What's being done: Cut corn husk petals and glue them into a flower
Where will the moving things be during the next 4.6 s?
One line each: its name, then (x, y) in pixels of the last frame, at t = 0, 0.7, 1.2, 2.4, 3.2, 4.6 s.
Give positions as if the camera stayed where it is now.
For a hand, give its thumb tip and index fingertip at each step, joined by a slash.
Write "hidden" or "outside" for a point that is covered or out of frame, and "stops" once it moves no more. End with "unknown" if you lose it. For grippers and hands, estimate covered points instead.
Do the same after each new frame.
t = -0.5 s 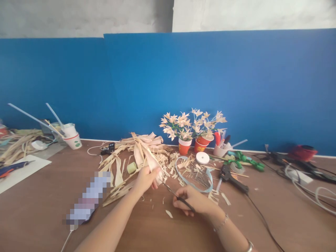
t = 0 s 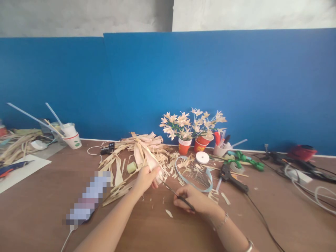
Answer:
left hand: (161, 167)/(158, 176) (159, 164)/(159, 175) (159, 164)/(158, 173) (161, 165)/(161, 168) (160, 166)/(155, 173) (165, 173)/(163, 179)
right hand: (175, 203)/(178, 208) (174, 199)/(177, 204) (174, 198)/(176, 203) (169, 196)/(172, 199) (176, 200)/(177, 203) (177, 204)/(180, 208)

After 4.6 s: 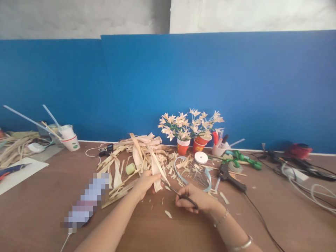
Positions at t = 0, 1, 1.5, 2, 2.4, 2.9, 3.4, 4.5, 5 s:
black-handled scissors: (183, 197) (196, 177) (192, 174) (192, 176) (189, 175) (196, 177) stops
large pale corn husk: (156, 167) (142, 161) (139, 162) (137, 165) stops
small cut husk petal: hidden (163, 183) (163, 183) (166, 182) (168, 181) (170, 182) (169, 182) (168, 180) (165, 182)
left hand: (164, 174)/(162, 180) (155, 164)/(153, 168) (142, 163)/(131, 154) (166, 190)/(170, 190) (165, 182)/(168, 185) (166, 184)/(170, 177) (166, 182)/(167, 187) (161, 180)/(163, 184) (161, 182)/(162, 185)
right hand: (176, 204)/(179, 208) (192, 175)/(187, 177) (188, 178)/(191, 174) (187, 179)/(191, 174) (188, 181)/(191, 175) (174, 185)/(169, 184) (175, 183)/(173, 185) (176, 182)/(173, 184) (176, 186)/(171, 186)

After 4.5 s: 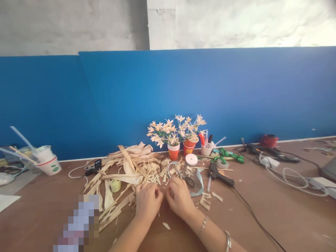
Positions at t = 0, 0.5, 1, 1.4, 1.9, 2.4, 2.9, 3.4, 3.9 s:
left hand: (156, 190)/(158, 194) (156, 192)/(158, 195) (161, 190)/(164, 190) (162, 189)/(164, 194) (161, 191)/(163, 195) (158, 188)/(159, 192) (155, 189)/(157, 193) (157, 187)/(157, 193) (159, 189)/(160, 193)
right hand: (171, 189)/(168, 191) (171, 193)/(167, 194) (168, 187)/(169, 192) (167, 189)/(167, 190) (168, 191)/(167, 194) (173, 186)/(169, 185) (172, 188)/(169, 190) (174, 184)/(170, 183) (172, 185)/(169, 184)

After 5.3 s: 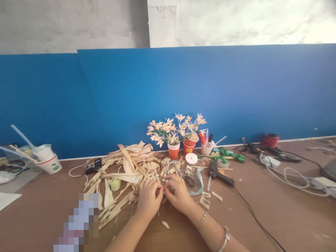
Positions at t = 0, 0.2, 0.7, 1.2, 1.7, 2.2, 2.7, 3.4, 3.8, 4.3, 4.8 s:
small cut husk petal: (156, 207) (156, 207) (156, 207) (156, 207) (156, 204) (155, 201) (157, 200) (161, 189) stops
left hand: (160, 188)/(162, 191) (160, 188)/(162, 192) (159, 186)/(160, 189) (150, 185)/(158, 182) (148, 185)/(157, 181) (149, 198)/(153, 200) (152, 199)/(156, 196) (157, 193)/(160, 191) (160, 191)/(161, 196) stops
right hand: (167, 188)/(165, 191) (167, 188)/(166, 191) (171, 186)/(167, 184) (164, 199)/(160, 197) (164, 196)/(162, 198) (167, 193)/(162, 193) (167, 195)/(162, 195) (165, 191)/(163, 194) (166, 190)/(164, 192) (171, 187)/(169, 190) (167, 190)/(165, 192)

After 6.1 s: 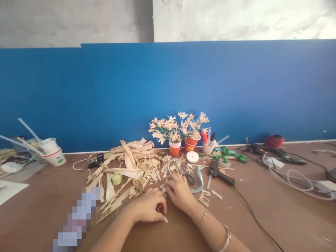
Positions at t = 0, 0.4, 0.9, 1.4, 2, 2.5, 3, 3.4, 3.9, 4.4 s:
small cut husk petal: (165, 219) (162, 186) (163, 185) (164, 185) (164, 185) (164, 187) (163, 185) hidden hidden hidden
left hand: (166, 222)/(165, 219) (159, 189)/(161, 191) (161, 186)/(162, 189) (162, 185)/(162, 188) (161, 187)/(162, 191) (160, 185)/(161, 189) (161, 186)/(162, 191) (152, 178)/(153, 182) (148, 180)/(156, 177) (151, 175)/(154, 173)
right hand: (169, 186)/(164, 187) (167, 184)/(164, 185) (166, 185)/(166, 189) (167, 185)/(166, 188) (167, 186)/(166, 189) (172, 181)/(170, 183) (167, 185)/(166, 188) (167, 187)/(164, 191) (170, 176)/(170, 177) (169, 175)/(168, 177)

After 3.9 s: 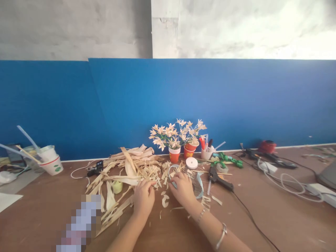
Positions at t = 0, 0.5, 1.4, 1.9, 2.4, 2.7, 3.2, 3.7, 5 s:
left hand: (149, 187)/(156, 184) (152, 182)/(155, 180) (156, 179)/(156, 182) (154, 179)/(154, 182) (157, 181)/(156, 185) (156, 184)/(152, 188) (161, 184)/(159, 189) (158, 183)/(156, 187) (159, 188)/(159, 190)
right hand: (171, 183)/(170, 183) (169, 181)/(168, 184) (160, 190)/(158, 183) (161, 184)/(161, 188) (160, 184)/(163, 189) (161, 190)/(160, 193) (160, 182)/(161, 186) (160, 188)/(158, 185) (162, 186)/(163, 187)

